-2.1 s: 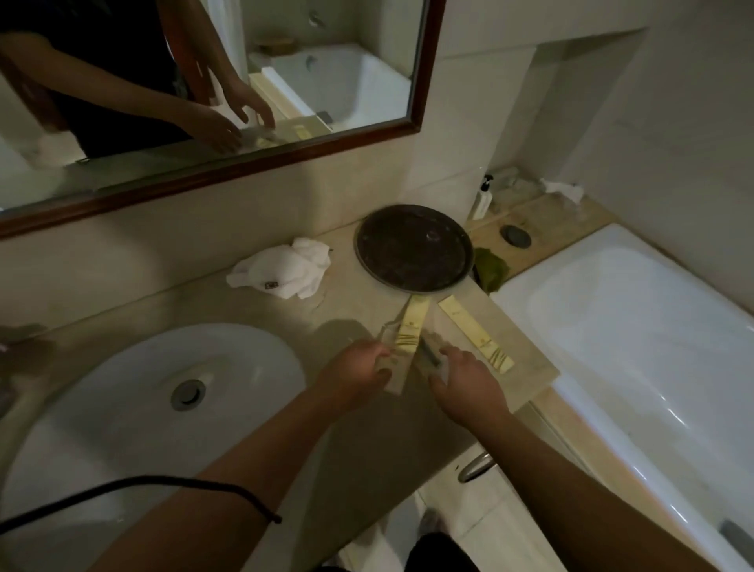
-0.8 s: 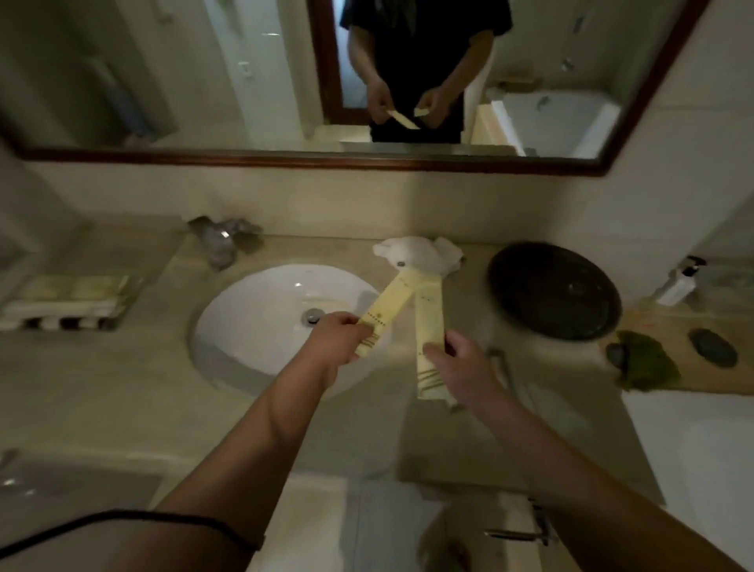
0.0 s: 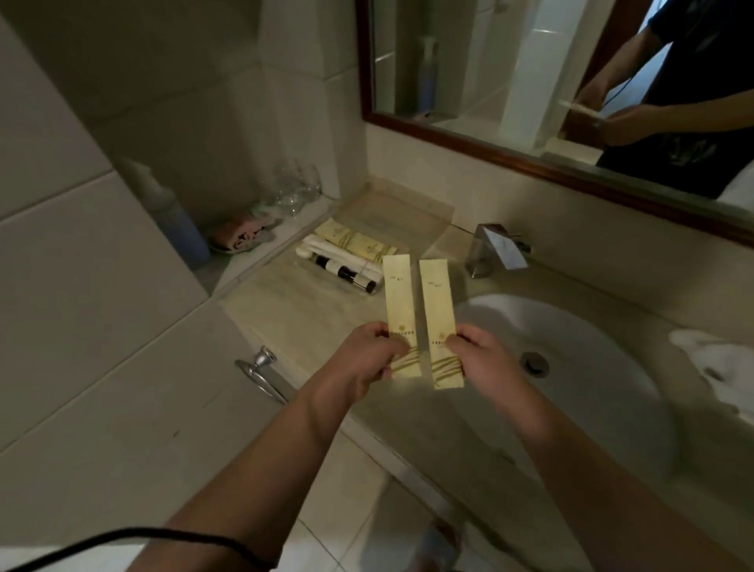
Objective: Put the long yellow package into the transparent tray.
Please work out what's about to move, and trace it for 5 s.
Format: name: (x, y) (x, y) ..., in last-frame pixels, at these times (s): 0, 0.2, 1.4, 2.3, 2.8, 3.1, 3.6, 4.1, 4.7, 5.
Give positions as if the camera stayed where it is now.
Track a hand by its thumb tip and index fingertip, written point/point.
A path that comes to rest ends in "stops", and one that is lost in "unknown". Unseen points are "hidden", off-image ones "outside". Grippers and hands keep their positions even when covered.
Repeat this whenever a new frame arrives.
long yellow package: (402, 315) (381, 283) (338, 236) (350, 245) stops
long yellow package: (441, 323) (416, 289) (346, 228) (359, 237) stops
left hand: (407, 350)/(408, 339) (390, 307)/(389, 305) (351, 245)/(357, 245) (338, 251)/(346, 237) (331, 250)/(345, 238) (328, 247)/(336, 233) (327, 246)/(336, 233) (332, 240)/(340, 230) (497, 336)/(504, 318) (652, 446)/(667, 421)
right hand: (447, 338)/(434, 339) (422, 303)/(412, 301) (360, 232)/(364, 227) (341, 257)/(355, 243) (341, 251)/(357, 240) (342, 255)/(362, 250) (342, 251)/(360, 248) (365, 254)/(381, 245) (550, 376)/(584, 363) (718, 509)/outside

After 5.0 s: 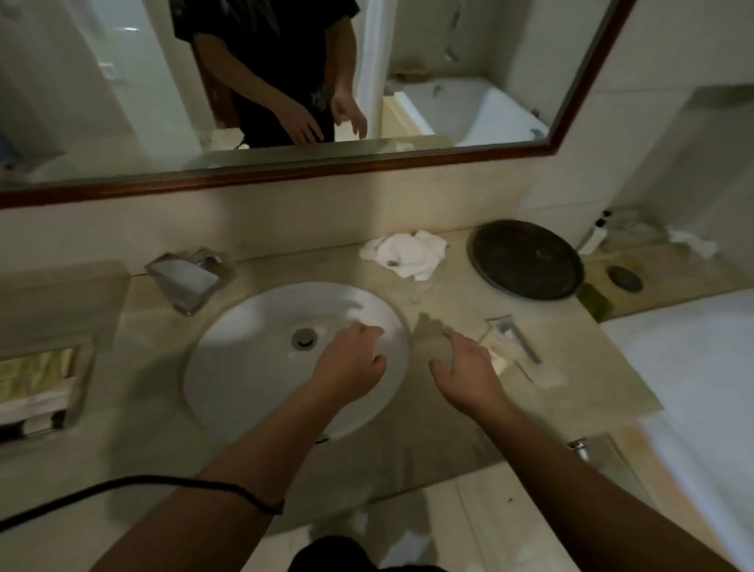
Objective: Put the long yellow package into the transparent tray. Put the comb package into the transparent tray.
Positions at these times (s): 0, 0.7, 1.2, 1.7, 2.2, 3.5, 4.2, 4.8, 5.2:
small square cream packet: (497, 353) (495, 354) (468, 342) (293, 436) outside (12, 370) outside outside outside
translucent comb package: (523, 348) (527, 338) (513, 323) (333, 389) (91, 517) outside outside outside outside
left hand: (381, 352)/(381, 325) (503, 366)/(487, 341) (472, 352)/(470, 358) (283, 428)/(291, 460) outside (16, 376)/(18, 383) outside outside outside
right hand: (430, 358)/(446, 329) (530, 354)/(542, 345) (511, 337)/(512, 332) (332, 394)/(345, 400) (135, 488)/(149, 499) (87, 357)/(87, 367) (4, 367)/(6, 366) (11, 349)/(16, 349) (44, 348)/(51, 358)

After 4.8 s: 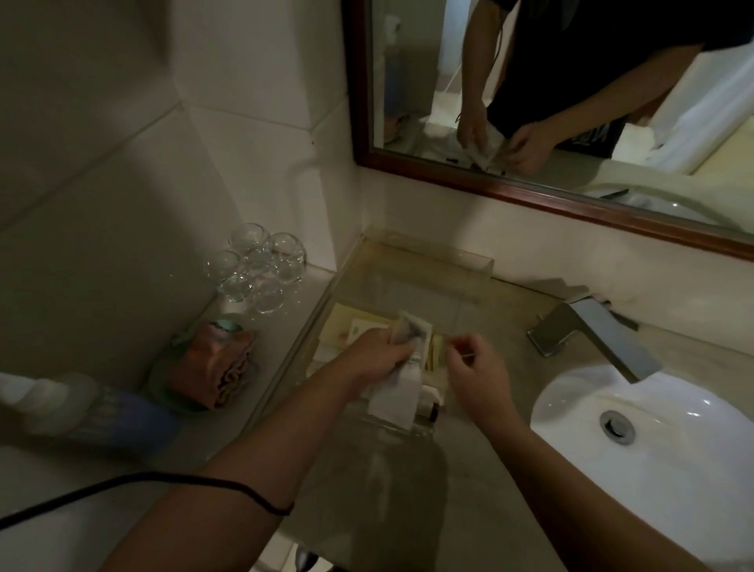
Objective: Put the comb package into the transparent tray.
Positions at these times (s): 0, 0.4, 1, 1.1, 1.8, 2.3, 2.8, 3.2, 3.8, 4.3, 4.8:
translucent comb package: (402, 370) (418, 351) (420, 322) (419, 318) (425, 322) (408, 312) (402, 308) (413, 300) stops
transparent tray: (375, 372) (375, 372) (375, 372) (375, 372) (375, 372) (375, 372) (375, 372) (375, 372) (387, 368) (397, 344) (402, 314)
left hand: (419, 343)/(415, 356) (416, 353)/(408, 356) (383, 327)/(376, 311) (381, 330)/(380, 313) (396, 340)/(406, 323) (362, 352)/(366, 332) (353, 339)/(360, 324) (318, 334)/(315, 323) (308, 358)/(314, 354) (325, 331)/(332, 324) (338, 337)/(319, 298)
right hand: (447, 344)/(444, 341) (452, 344)/(448, 354) (442, 354)/(454, 355) (439, 357)/(456, 346) (439, 356)/(443, 352) (426, 358)/(423, 338) (428, 351)/(420, 333) (447, 368)/(462, 356) (448, 401)/(443, 397) (454, 378)/(451, 379) (443, 361)/(485, 338)

